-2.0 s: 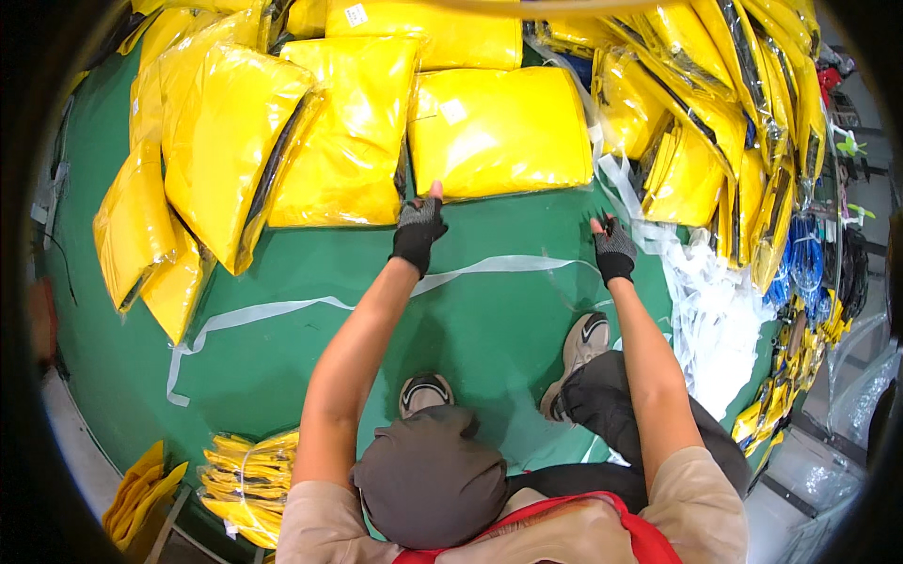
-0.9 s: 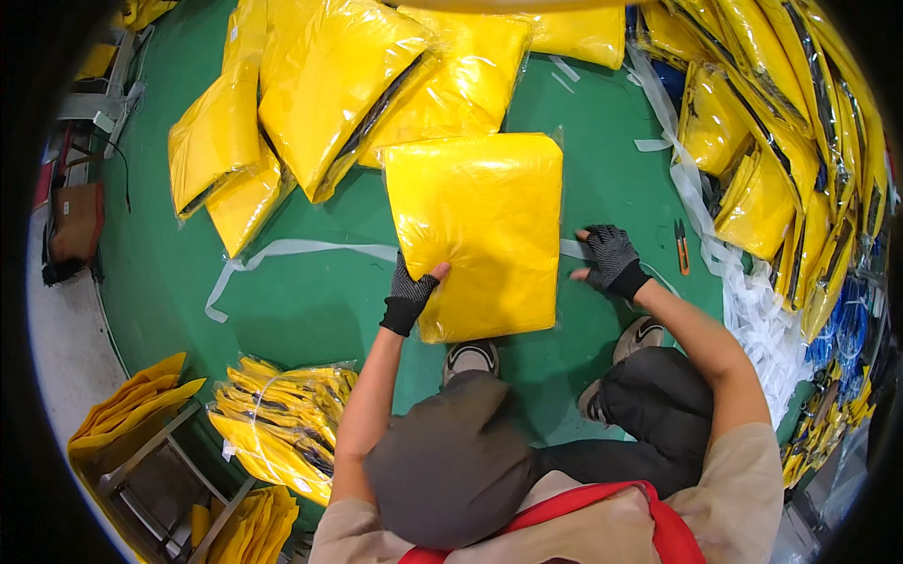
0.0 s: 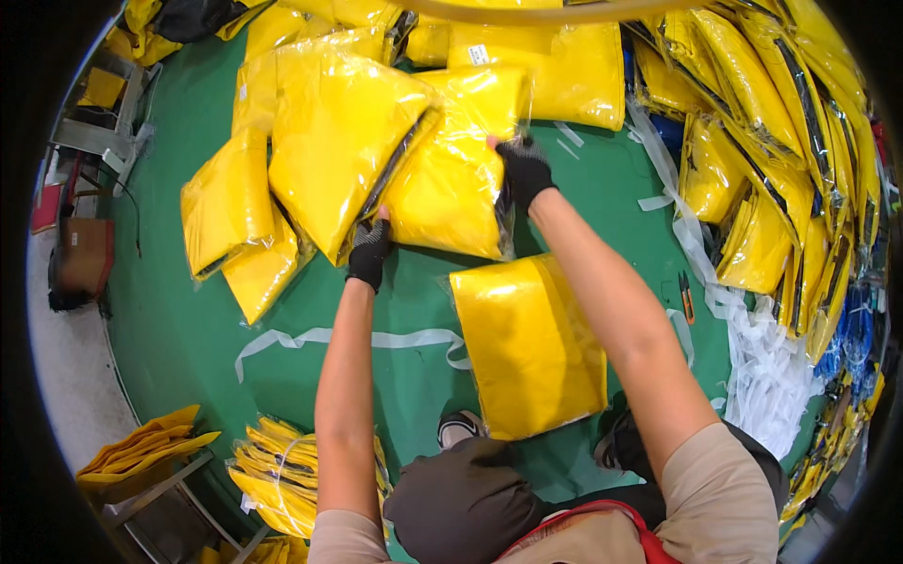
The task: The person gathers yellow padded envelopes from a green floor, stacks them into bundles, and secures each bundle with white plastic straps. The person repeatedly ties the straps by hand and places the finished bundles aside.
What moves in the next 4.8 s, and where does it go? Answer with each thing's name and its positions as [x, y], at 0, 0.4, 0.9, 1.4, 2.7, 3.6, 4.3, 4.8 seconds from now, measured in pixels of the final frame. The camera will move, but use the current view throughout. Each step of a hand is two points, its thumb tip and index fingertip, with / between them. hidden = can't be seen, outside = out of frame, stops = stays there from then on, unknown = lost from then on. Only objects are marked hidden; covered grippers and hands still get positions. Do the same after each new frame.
yellow envelope in clear wrap: [451, 166] [581, 285] [567, 334] [567, 290] [649, 298] hidden hidden hidden
yellow envelope in clear wrap: hidden hidden hidden hidden [816, 83] [620, 274] [570, 284] hidden
yellow envelope in clear wrap: hidden hidden hidden [729, 115] [756, 119] [627, 42] [599, 127] [596, 222]
left hand: [380, 199]/[402, 196] [457, 205]/[493, 201] [495, 371]/[471, 339] [527, 354]/[516, 312] [713, 139]/[704, 124] [486, 151]/[523, 131] [534, 135]/[544, 143] [484, 265]/[477, 249]
right hand: [506, 134]/[511, 141] [644, 328]/[642, 308] [595, 370]/[598, 329] [576, 381]/[581, 330] [844, 107]/[843, 111] [752, 103]/[719, 85] [638, 118]/[642, 111] [655, 265]/[643, 236]

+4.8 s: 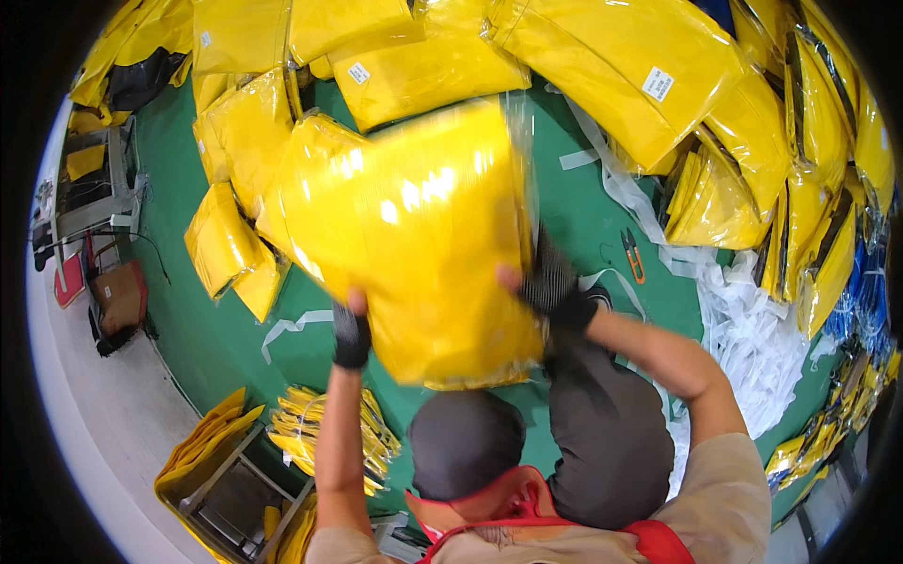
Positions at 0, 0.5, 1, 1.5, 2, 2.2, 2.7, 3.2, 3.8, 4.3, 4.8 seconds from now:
yellow envelope in clear wrap: [423, 240] [436, 303] [454, 277] [438, 279] [438, 279] [438, 279] [438, 279] hidden hidden hidden hidden
yellow envelope in clear wrap: [621, 68] [621, 68] [621, 68] [631, 67] [360, 215] [351, 198] [321, 164] [369, 229] [435, 324] [452, 297] [487, 297]
left hand: [348, 293]/[363, 265] [406, 331]/[383, 305] [458, 247]/[440, 239] [406, 221]/[393, 220] [321, 307]/[336, 283] [329, 273]/[347, 244] [256, 251]/[280, 217] [264, 262]/[298, 238] [388, 339]/[369, 322] [449, 249]/[428, 230] [473, 210]/[458, 192]
right hand: [495, 267]/[510, 220] [498, 332]/[503, 304] [491, 320]/[493, 304] [628, 7]/outside [303, 168]/[292, 146] [280, 196]/[280, 174] [261, 127]/[265, 87] [422, 220]/[435, 168] [482, 344]/[497, 300] [474, 317]/[498, 295] [818, 324]/[798, 306]

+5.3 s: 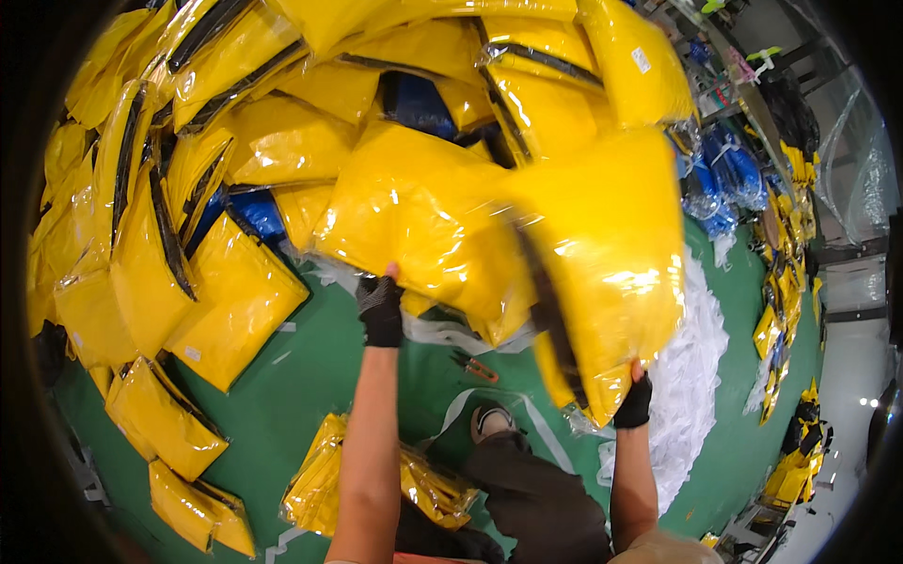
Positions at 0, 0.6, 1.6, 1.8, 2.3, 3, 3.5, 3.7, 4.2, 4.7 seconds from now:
yellow envelope in clear wrap: [600, 268] [435, 222] [390, 542] [381, 533] [362, 493] stops
yellow envelope in clear wrap: [416, 219] [536, 296] [336, 491] [331, 485] hidden hidden hidden hidden hidden hidden
yellow envelope in clear wrap: [508, 278] [508, 278] [508, 278] [508, 278] [508, 278] [519, 265] [431, 291] [422, 259] [459, 254] [353, 258]
left hand: [388, 264]/[386, 252] [373, 268]/[389, 248] outside/[379, 560] outside [323, 473]/[295, 458] [496, 245]/[464, 219] [488, 332]/[494, 319] [439, 308]/[464, 285] [438, 368]/[391, 324] [272, 380]/[209, 323]
right hand: [634, 353]/[617, 324] [476, 138]/[478, 134] [410, 529]/[400, 475] [406, 521]/[397, 471] [394, 505]/[396, 456] [571, 273]/[548, 271] [455, 258]/[429, 217] [423, 230]/[404, 175] [510, 227]/[505, 195] [455, 187]/[443, 159]

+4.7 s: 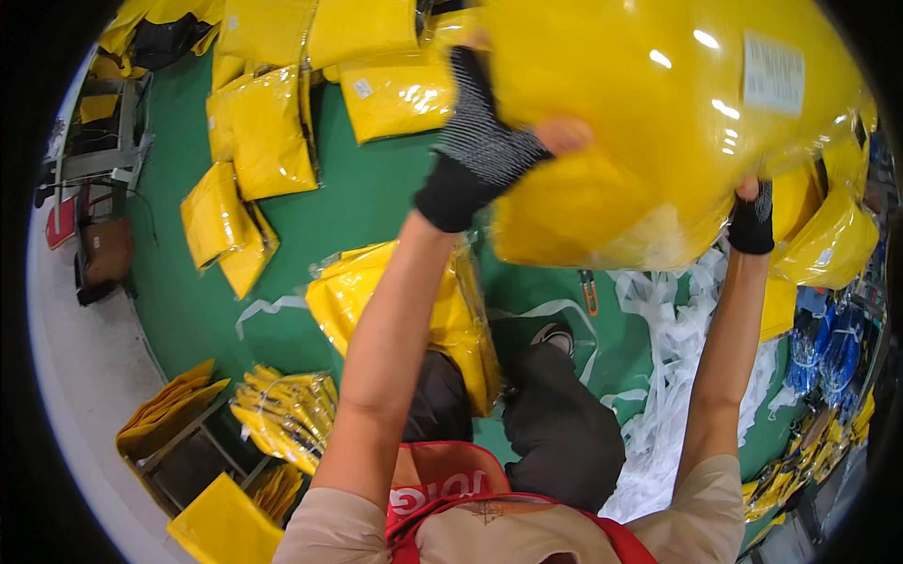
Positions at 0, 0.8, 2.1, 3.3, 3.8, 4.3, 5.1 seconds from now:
yellow envelope in clear wrap: [663, 127] [404, 361] [426, 275] [387, 296] stops
white plastic strap: [271, 306] [271, 306] [271, 306] [271, 306] [350, 304] [345, 336] [505, 395]
left hand: [577, 132]/[527, 52] [363, 377]/[355, 365] [408, 246]/[404, 226] [379, 228]/[375, 216] [335, 301]/[342, 301] [299, 319]/[308, 312] [434, 411]/[435, 379]
right hand: [730, 156]/[727, 132] [439, 377]/[478, 325] [426, 287]/[479, 268] [507, 277]/[510, 269] [556, 276]/[565, 272] [547, 260]/[561, 268] [413, 366]/[429, 308]

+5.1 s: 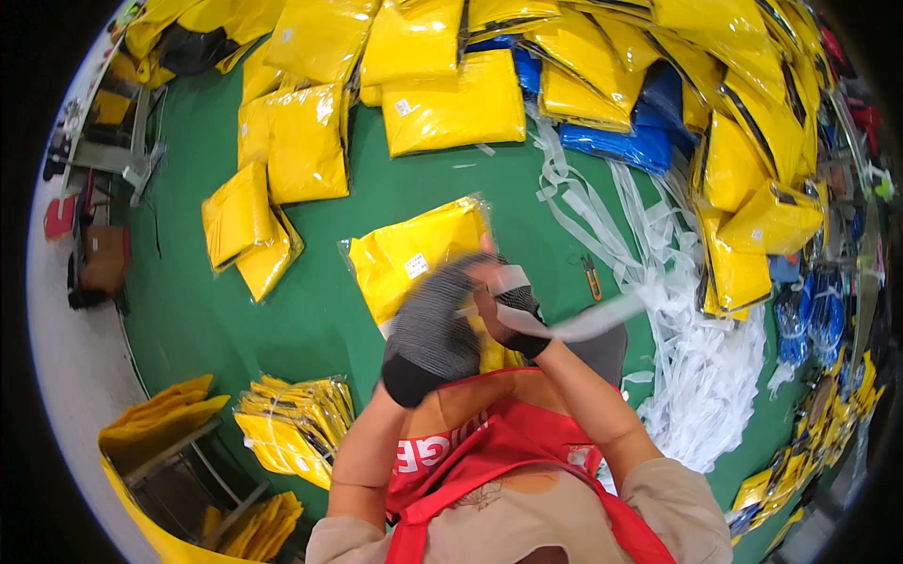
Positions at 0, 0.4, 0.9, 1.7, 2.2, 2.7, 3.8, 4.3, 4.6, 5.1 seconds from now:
bundle of yellow envelopes: [419, 264] [419, 264] [419, 264] [419, 264] [419, 264] [419, 264] [467, 306] [477, 302] [474, 294] [503, 246]
white plastic strap: [543, 324] [509, 288] [532, 351] [408, 305] [436, 300] [418, 299] [465, 333] [459, 339] [472, 337] [476, 268]
left hand: [497, 316]/[499, 282] [481, 266]/[484, 259] [522, 300]/[503, 295] [416, 445]/[394, 425] [417, 453]/[388, 425] [376, 324]/[359, 315] [492, 411]/[488, 409] [490, 393]/[486, 395] [475, 385]/[470, 386] [408, 314]/[404, 304]
right hand: [465, 298]/[477, 249] [497, 315]/[495, 289] [527, 302]/[519, 315] [534, 53]/[527, 55] [629, 379]/[626, 363] [438, 244]/[460, 267] [412, 204]/[421, 208] [413, 215]/[423, 217] [410, 221]/[417, 219] [599, 188]/[594, 189]

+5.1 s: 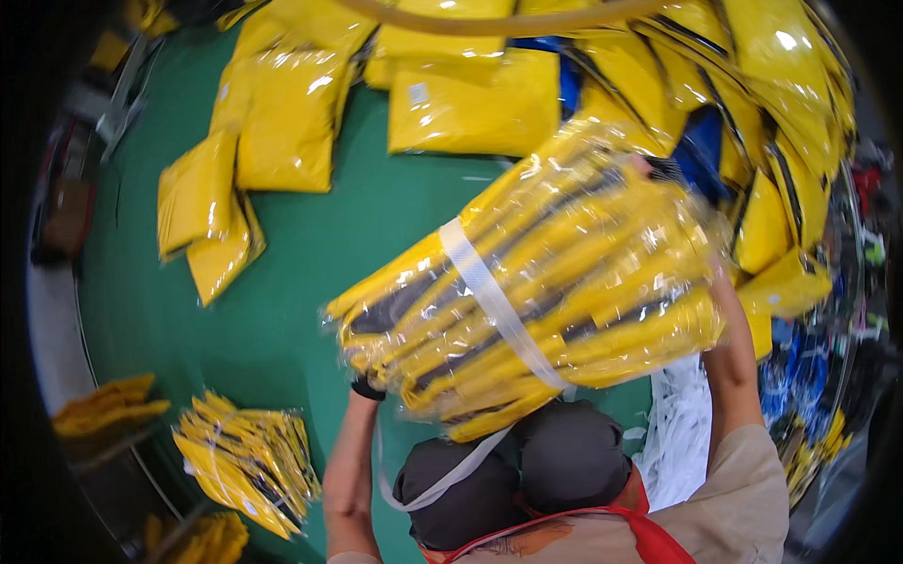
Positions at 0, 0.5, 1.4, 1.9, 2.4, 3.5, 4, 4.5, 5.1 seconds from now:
bundle of yellow envelopes: [529, 282] [519, 332] [536, 293] stops
white plastic strap: [494, 303] [523, 325] [539, 272] [606, 257] [565, 245] [552, 262] [556, 249] [573, 296] [406, 295]
left hand: [398, 340]/[395, 327] [396, 360]/[402, 338] [368, 275]/[363, 302] [509, 284]/[504, 296] [551, 223]/[541, 240] [525, 204]/[515, 209] [464, 300]/[437, 311] [471, 279]/[445, 302] [388, 317]/[384, 319]
right hand: [659, 239]/[650, 238] [628, 351]/[624, 346] [645, 316]/[634, 332] [657, 289]/[648, 306] [492, 167]/[469, 152] [553, 245]/[555, 249] [556, 245]/[554, 261] [465, 331]/[471, 321] [405, 284]/[418, 286]

